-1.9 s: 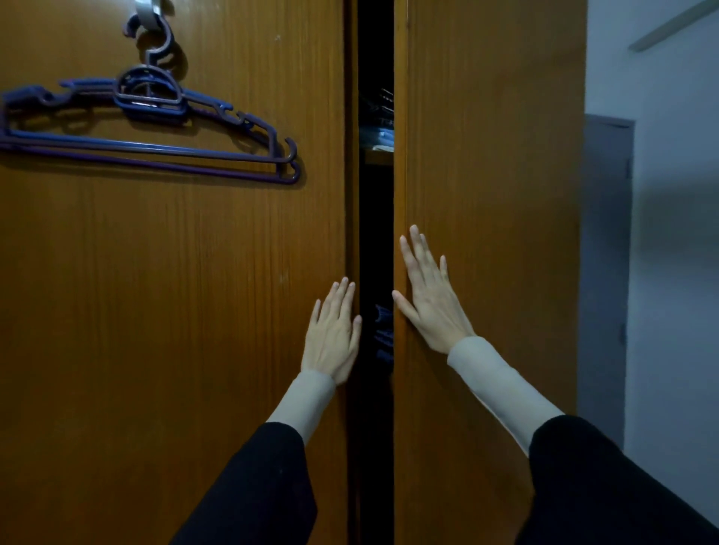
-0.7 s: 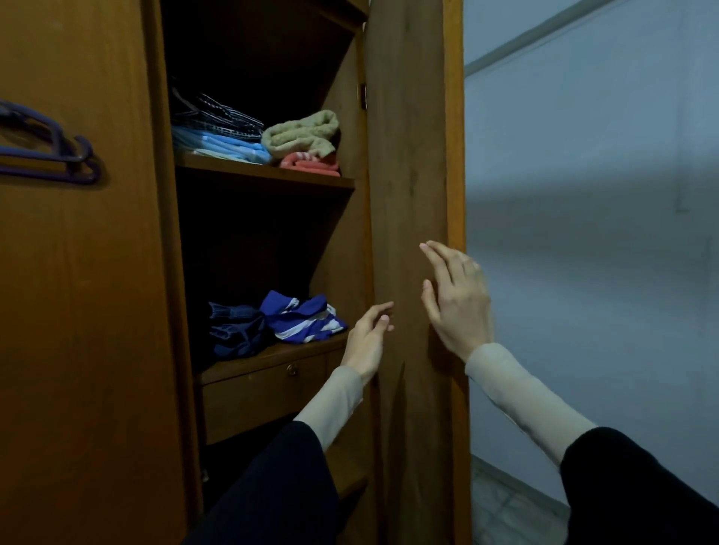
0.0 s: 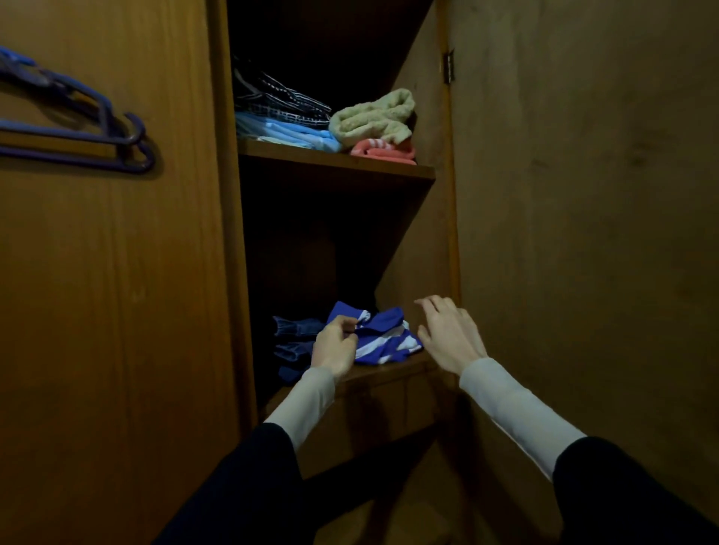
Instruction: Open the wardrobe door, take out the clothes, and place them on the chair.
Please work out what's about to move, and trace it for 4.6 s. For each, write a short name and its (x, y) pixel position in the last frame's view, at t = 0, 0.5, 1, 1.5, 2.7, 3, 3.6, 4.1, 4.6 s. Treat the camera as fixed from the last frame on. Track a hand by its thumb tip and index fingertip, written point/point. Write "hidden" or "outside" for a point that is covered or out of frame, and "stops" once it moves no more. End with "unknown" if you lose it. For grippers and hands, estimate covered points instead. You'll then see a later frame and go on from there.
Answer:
blue denim shorts: (295, 345) (295, 345) (286, 348) (288, 351) (284, 360) (285, 360) (295, 348) (296, 349) (311, 343)
blue and white striped shirt: (379, 335) (379, 335) (378, 329) (393, 337) (406, 350) (405, 351) (412, 329) (425, 314) (444, 315)
left hand: (351, 332)/(356, 320) (337, 313)/(343, 302) (331, 327)/(311, 321) (336, 339)/(312, 340) (334, 346)/(323, 345) (336, 344)/(320, 354) (344, 320)/(333, 329) (352, 317)/(340, 321) (368, 312)/(355, 313)
right hand: (418, 318)/(414, 292) (379, 317)/(377, 297) (345, 337)/(342, 310) (352, 338)/(351, 324) (369, 335)/(369, 342) (368, 340)/(376, 344) (373, 326)/(377, 324) (383, 314)/(388, 310) (404, 311)/(413, 308)

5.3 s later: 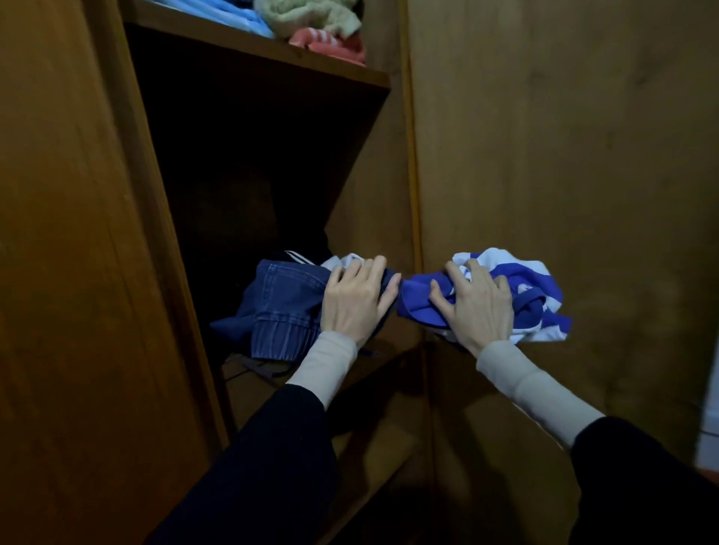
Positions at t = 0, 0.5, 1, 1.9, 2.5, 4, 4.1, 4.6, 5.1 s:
blue denim shorts: (298, 309) (406, 303) outside hidden outside outside outside outside outside
blue and white striped shirt: (492, 298) (651, 312) outside hidden hidden outside outside outside outside
left hand: (392, 270)/(373, 267) (507, 262)/(484, 258) (718, 296)/(676, 296) outside outside outside outside outside outside
right hand: (436, 282)/(452, 277) (553, 281)/(571, 278) outside outside outside outside outside outside outside

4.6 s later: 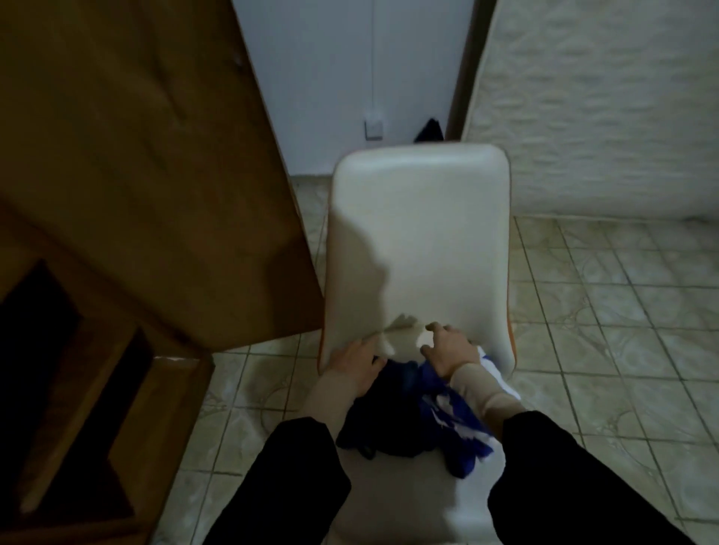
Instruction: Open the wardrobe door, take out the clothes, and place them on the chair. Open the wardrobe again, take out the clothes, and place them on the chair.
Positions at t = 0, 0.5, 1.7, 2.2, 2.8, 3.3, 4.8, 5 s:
left hand: (382, 353)/(376, 342) (301, 230)/(296, 222) outside outside unknown
right hand: (423, 343)/(430, 325) (365, 220)/(371, 206) outside outside outside outside unknown

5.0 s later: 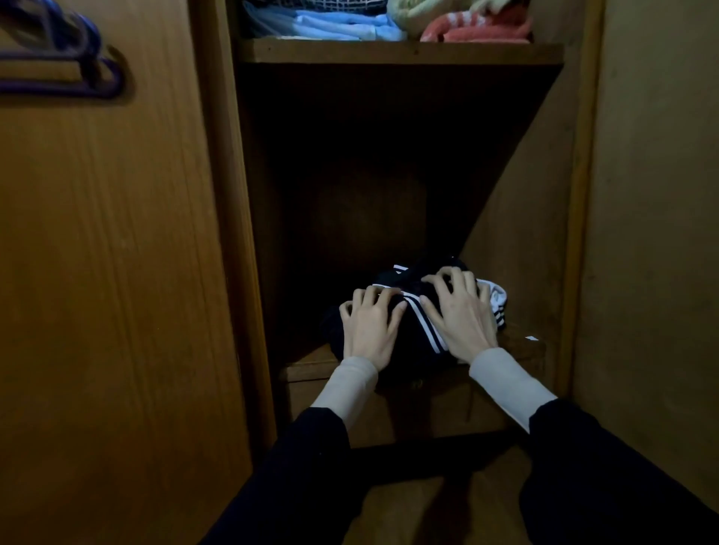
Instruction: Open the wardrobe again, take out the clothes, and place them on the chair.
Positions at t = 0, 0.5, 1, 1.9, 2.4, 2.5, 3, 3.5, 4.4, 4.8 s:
black and white garment with striped trim: (413, 320) (417, 323) (422, 338) (424, 327) (391, 337) (383, 348) (390, 423) outside hidden hidden
left hand: (404, 302)/(396, 288) (402, 298)/(389, 276) (408, 316)/(392, 299) (401, 276)/(384, 282) (377, 276)/(368, 277) (372, 283)/(365, 283) (418, 327)/(416, 322) outside/(678, 475) unknown
right hand: (423, 295)/(428, 282) (416, 291)/(419, 270) (418, 317)/(422, 301) (427, 272)/(431, 275) (415, 265)/(421, 273) (412, 272)/(420, 278) (468, 318)/(495, 327) outside unknown

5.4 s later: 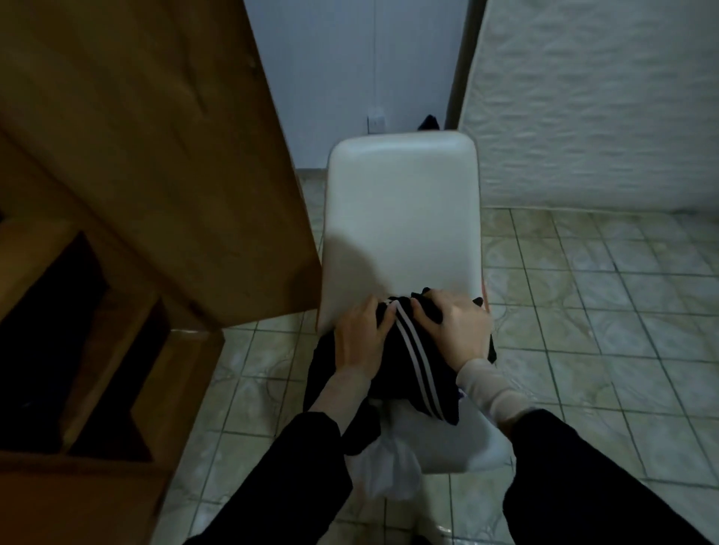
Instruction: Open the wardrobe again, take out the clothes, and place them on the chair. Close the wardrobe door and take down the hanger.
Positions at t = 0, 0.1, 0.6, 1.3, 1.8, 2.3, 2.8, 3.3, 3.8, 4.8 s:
wooden wardrobe door: (157, 135) (157, 135) (157, 135) (157, 135) (157, 135) (157, 135) (157, 135) (157, 135) (157, 135) outside
black and white garment with striped trim: (399, 365) (394, 369) (386, 383) (392, 358) (391, 352) (388, 349) (388, 349) hidden hidden hidden
left hand: (396, 299)/(382, 316) (396, 316)/(383, 328) (398, 365)/(391, 360) (395, 333)/(390, 325) (398, 330)/(390, 317) (379, 308)/(374, 293) (347, 176)/(343, 181) outside/(234, 1) outside outside
right hand: (415, 296)/(428, 304) (412, 314)/(425, 323) (414, 366)/(419, 360) (408, 340)/(412, 332) (409, 332)/(413, 316) (397, 313)/(398, 292) (373, 181)/(362, 151) (305, 2)/outside outside outside

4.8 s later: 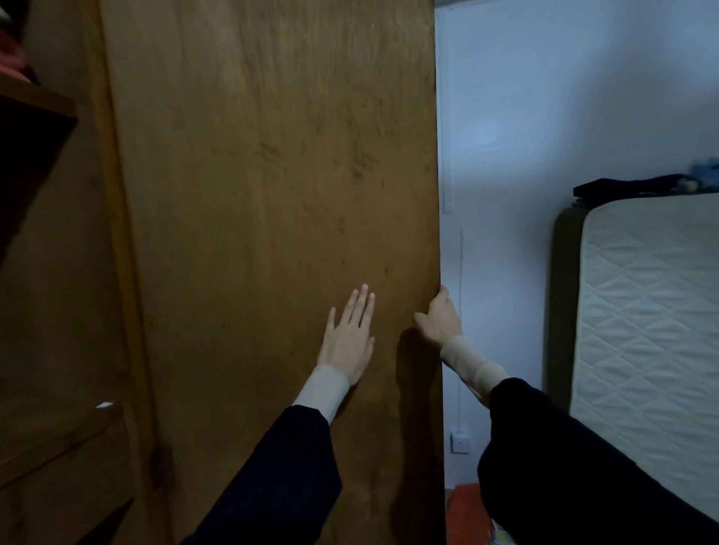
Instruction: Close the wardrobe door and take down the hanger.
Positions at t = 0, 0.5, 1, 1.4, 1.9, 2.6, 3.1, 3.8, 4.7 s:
wooden wardrobe door: (281, 264) (292, 274) (292, 288) (205, 359) outside outside outside outside outside
left hand: (374, 331)/(369, 288) (376, 348)/(371, 298) (417, 394)/(393, 320) outside/(245, 416) unknown
right hand: (414, 314)/(440, 287) (440, 324)/(455, 299) (470, 324)/(453, 321) (345, 458)/(313, 374) unknown

